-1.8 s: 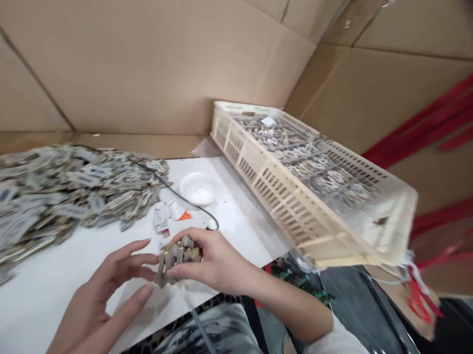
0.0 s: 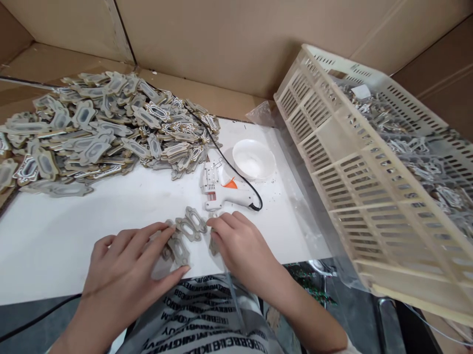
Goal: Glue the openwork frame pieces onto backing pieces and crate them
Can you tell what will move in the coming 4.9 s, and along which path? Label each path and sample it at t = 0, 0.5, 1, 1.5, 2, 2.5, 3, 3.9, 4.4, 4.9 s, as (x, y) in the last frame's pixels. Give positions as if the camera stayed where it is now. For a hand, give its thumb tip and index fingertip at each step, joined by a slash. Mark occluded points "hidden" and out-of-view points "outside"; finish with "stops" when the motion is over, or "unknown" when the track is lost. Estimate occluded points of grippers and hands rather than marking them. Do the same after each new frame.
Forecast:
gray openwork frame piece: hidden hidden hidden hidden (173, 230) (148, 240) stops
gray openwork frame piece: hidden hidden hidden hidden (186, 224) (164, 236) stops
gray openwork frame piece: hidden hidden hidden hidden (199, 214) (181, 228) stops
small translucent backing pieces: hidden hidden hidden hidden hidden hidden (139, 203) (154, 232) (151, 239) (102, 237)
left hand: (177, 255)/(174, 228) (182, 257)/(184, 220) (179, 252)/(191, 226) (184, 253)/(194, 226) (172, 251)/(189, 230) (144, 208)/(147, 199) (127, 206)/(137, 205) (160, 228)/(141, 223) (154, 234)/(131, 231) (88, 229)/(71, 233)
right hand: (217, 232)/(207, 230) (209, 238)/(195, 230) (204, 243)/(188, 232) (205, 245)/(195, 230) (200, 247)/(190, 233) (234, 235)/(222, 230) (233, 235)/(221, 231) (159, 252)/(165, 238) (159, 252)/(160, 261) (232, 206)/(229, 191)

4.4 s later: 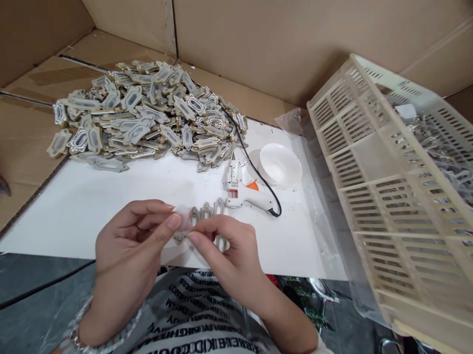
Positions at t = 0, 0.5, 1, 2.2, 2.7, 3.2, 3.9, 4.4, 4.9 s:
small translucent backing pieces: (182, 220) (140, 210) (184, 248) (125, 230) (157, 230) (166, 237) (172, 234) (173, 231) (167, 228)
left hand: (185, 216)/(164, 209) (131, 200)/(117, 200) (169, 251)/(151, 262) (128, 233)/(101, 239) (157, 238)/(134, 245) (173, 240)/(144, 244) (176, 241)/(154, 239) (177, 240)/(157, 232) (172, 234)/(150, 227)
right hand: (189, 234)/(187, 243) (256, 205)/(257, 189) (187, 243)/(184, 251) (181, 220)/(186, 223) (157, 231)/(164, 231) (164, 230)/(171, 237) (169, 230)/(187, 242) (175, 229)/(184, 241) (185, 226)/(190, 236)

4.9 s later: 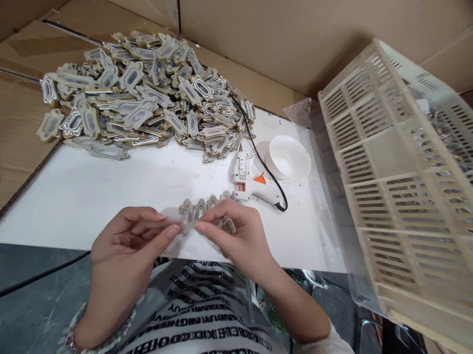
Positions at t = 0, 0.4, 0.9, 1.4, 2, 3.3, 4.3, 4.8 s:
small translucent backing pieces: (173, 220) (147, 219) (148, 216) (170, 219) (182, 221) (176, 226) (164, 227) (176, 231)
left hand: (179, 227)/(155, 220) (147, 216)/(124, 210) (152, 217)/(131, 213) (171, 229)/(149, 221) (178, 229)/(174, 224) (171, 231)/(163, 213) (161, 227)/(145, 210) (172, 231)/(152, 207)
right hand: (194, 219)/(198, 230) (208, 221)/(196, 228) (206, 220)/(204, 237) (204, 221)/(199, 217) (226, 209)/(223, 217) (221, 213)/(216, 214) (213, 224)/(199, 217) (220, 223)/(209, 219)

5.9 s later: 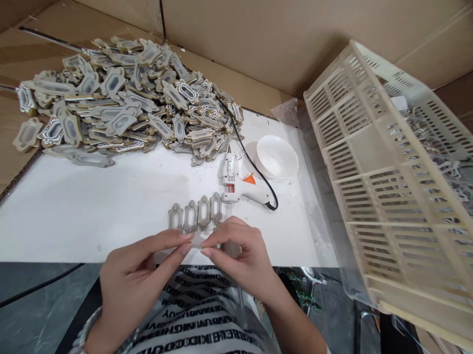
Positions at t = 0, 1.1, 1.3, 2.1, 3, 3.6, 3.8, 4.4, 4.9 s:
gray openwork frame piece: (215, 245) (215, 245) (215, 245) (223, 239) (225, 235) (223, 235) (222, 234) (222, 235) (225, 244)
small translucent backing pieces: (197, 242) (179, 240) (180, 239) hidden hidden hidden hidden hidden hidden
left hand: (184, 241)/(186, 238) (167, 242)/(172, 244) (170, 244)/(178, 242) (204, 248)/(218, 251) (214, 245)/(222, 245) (217, 250)/(220, 245) (219, 251)/(223, 242) (198, 237)/(228, 240) (213, 240)/(224, 245)
right hand: (200, 248)/(202, 253) (223, 207)/(223, 226) (221, 208)/(220, 223) (265, 221)/(260, 219) (271, 224)/(265, 223) (273, 226)/(267, 224) (272, 227)/(266, 225) (276, 221)/(270, 219) (275, 204)/(266, 202)

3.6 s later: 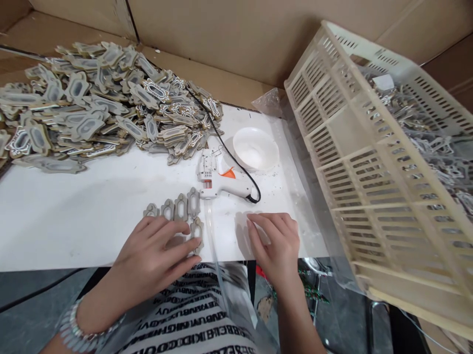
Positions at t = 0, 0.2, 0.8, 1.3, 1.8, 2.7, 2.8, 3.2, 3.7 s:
gray openwork frame piece: (197, 233) (197, 232) (194, 232) (200, 241) (203, 201) (143, 103) (142, 103) (152, 112) (181, 134)
white hot glue gun: (220, 181) (220, 181) (220, 181) (220, 181) (220, 181) (214, 178) (212, 177) (237, 160) (241, 171)
left hand: (194, 249)/(198, 243) (197, 249)/(201, 240) (172, 237)/(205, 238) (191, 239)/(203, 243) (209, 202)/(213, 202) (152, 102)/(138, 102) (148, 103)/(134, 100) (158, 109)/(144, 108) (188, 133)/(179, 132)
right hand: (251, 220)/(246, 219) (251, 221)/(246, 220) (253, 215)/(248, 214) (249, 198)/(241, 196) (212, 198)/(207, 177) (236, 186)/(224, 163) (236, 184)/(222, 168) (231, 171)/(225, 160) (225, 188)/(223, 184)

